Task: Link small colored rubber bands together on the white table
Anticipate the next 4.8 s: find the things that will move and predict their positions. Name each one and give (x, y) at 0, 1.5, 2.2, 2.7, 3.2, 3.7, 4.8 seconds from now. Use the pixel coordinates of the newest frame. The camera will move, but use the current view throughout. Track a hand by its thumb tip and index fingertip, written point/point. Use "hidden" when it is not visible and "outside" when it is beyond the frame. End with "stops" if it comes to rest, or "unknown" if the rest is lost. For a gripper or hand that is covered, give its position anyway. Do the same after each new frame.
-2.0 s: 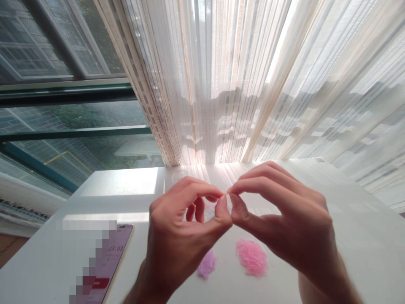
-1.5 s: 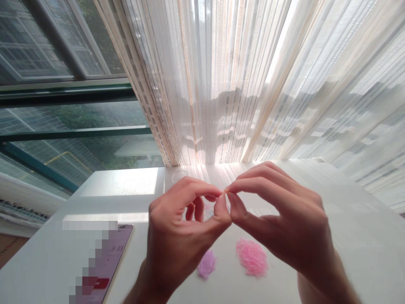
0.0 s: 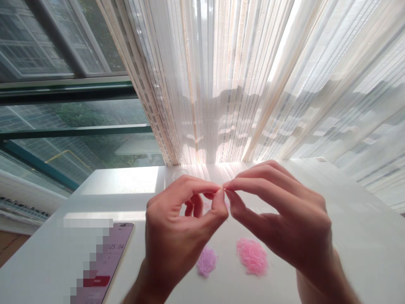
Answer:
small pink rubber band: (223, 187) (228, 190) (229, 186) (225, 185) (222, 188) (222, 196) (224, 189)
left hand: (218, 191)/(223, 196) (220, 195)/(224, 195) (223, 192)/(227, 191) (220, 191)/(223, 192) (217, 191)/(220, 195) (214, 199)/(218, 205) (217, 192)/(222, 190)
right hand: (233, 190)/(225, 197) (236, 190)/(236, 197) (234, 187)/(235, 193) (231, 188)/(231, 195) (231, 189)/(227, 199) (233, 196)/(230, 205) (232, 190)/(230, 197)

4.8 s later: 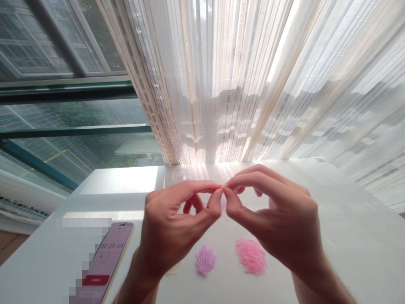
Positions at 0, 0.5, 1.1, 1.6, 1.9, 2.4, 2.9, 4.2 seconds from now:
small pink rubber band: (223, 187) (222, 186) (220, 186) (219, 184) (218, 185) (220, 187) (228, 208) (230, 300)
left hand: (216, 191)/(221, 189) (216, 190)/(218, 192) (212, 187)/(212, 192) (209, 185)/(213, 186) (208, 183)/(214, 184) (212, 190)/(216, 185) (202, 201)/(206, 196) (205, 303)/outside
right hand: (231, 189)/(229, 196) (226, 188)/(228, 193) (226, 186)/(229, 196) (221, 188)/(220, 181) (222, 188)/(223, 192) (228, 189)/(225, 193) (236, 204)/(235, 216) (233, 301)/outside

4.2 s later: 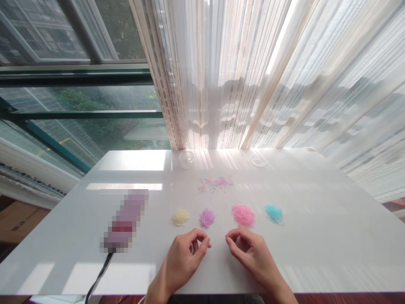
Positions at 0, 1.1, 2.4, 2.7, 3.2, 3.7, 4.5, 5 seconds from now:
small pink rubber band: (227, 238) (252, 226) (250, 224) hidden hidden hidden hidden hidden
small yellow rubber band: hidden hidden (221, 187) (224, 231) (222, 236) (223, 236) (218, 238) (200, 230)
left hand: (208, 239)/(209, 248) (210, 197)/(212, 191) (220, 186)/(220, 190) (224, 230)/(224, 233) (222, 238)/(224, 240) (220, 236)/(221, 235) (215, 243)/(218, 240) (197, 232)/(199, 233)
right hand: (229, 237)/(228, 243) (255, 227)/(264, 244) (251, 223)/(253, 236) (228, 233)/(223, 229) (224, 237)/(220, 239) (227, 233)/(225, 236) (222, 240)/(220, 241) (222, 241)/(219, 243)

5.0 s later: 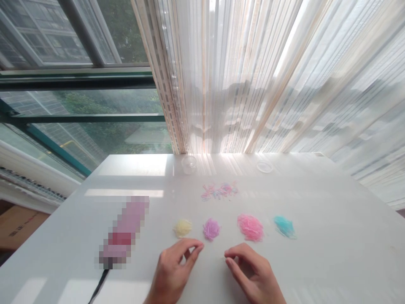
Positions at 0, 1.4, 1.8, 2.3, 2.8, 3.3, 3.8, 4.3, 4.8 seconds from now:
small yellow rubber band: (204, 245) (225, 257) (227, 257) (225, 254) (195, 239) (181, 226) hidden hidden hidden
left hand: (200, 247)/(202, 248) (223, 264)/(227, 255) (225, 261)/(228, 261) (220, 259)/(221, 258) (194, 243)/(195, 242) (178, 229)/(179, 228) (179, 231)/(181, 225) (176, 231)/(175, 220) (213, 194)/(215, 182)

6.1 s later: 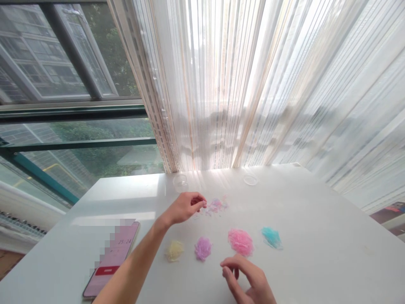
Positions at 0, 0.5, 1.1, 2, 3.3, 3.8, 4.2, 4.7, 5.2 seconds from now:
small tangle of colored rubber bands: (206, 205) (208, 224) (209, 232) (212, 237) (215, 225) (215, 224) (215, 225) (214, 227) (212, 233)
small purple rubber band: hidden hidden hidden (205, 237) (206, 241) (204, 243) (202, 246) hidden hidden
left hand: (205, 202)/(205, 206) (211, 223)/(211, 228) (208, 227)/(207, 232) (206, 235)/(207, 238) (201, 245)/(210, 245) (200, 248)/(207, 249) (201, 249)/(204, 251) (200, 241)/(204, 235) (208, 240)/(211, 235)
right hand: (225, 265)/(221, 268) (210, 225)/(210, 231) (218, 232)/(214, 229) (218, 236)/(215, 239) (222, 225)/(217, 227) (223, 226)/(217, 227) (222, 226)/(216, 227) (220, 228)/(216, 230) (217, 234)/(213, 235)

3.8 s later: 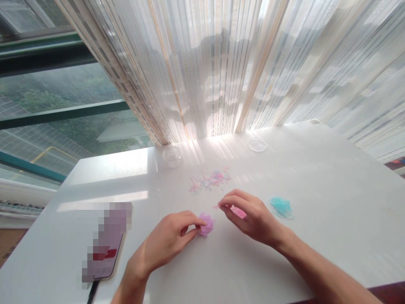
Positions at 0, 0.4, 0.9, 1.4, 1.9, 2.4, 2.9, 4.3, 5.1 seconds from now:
small tangle of colored rubber bands: (216, 206) (216, 207) (215, 209) (213, 217) (212, 215) (211, 214) (212, 215) (211, 217) (238, 177)
small pink rubber band: hidden hidden hidden hidden hidden hidden hidden (209, 217) (233, 227)
left hand: (200, 229)/(209, 229) (202, 230)/(206, 232) (200, 222)/(204, 215) (208, 223)/(212, 218) (205, 221)/(209, 221) (203, 219)/(204, 217) (205, 219)/(207, 218) (206, 221)/(210, 218) (228, 230)/(232, 229)
right hand: (226, 207)/(219, 210) (225, 208)/(218, 210) (223, 210)/(218, 212) (219, 218)/(214, 220) (221, 216)/(214, 218) (219, 215)/(215, 217) (218, 215)/(214, 218) (217, 218)/(213, 218) (241, 179)/(239, 176)

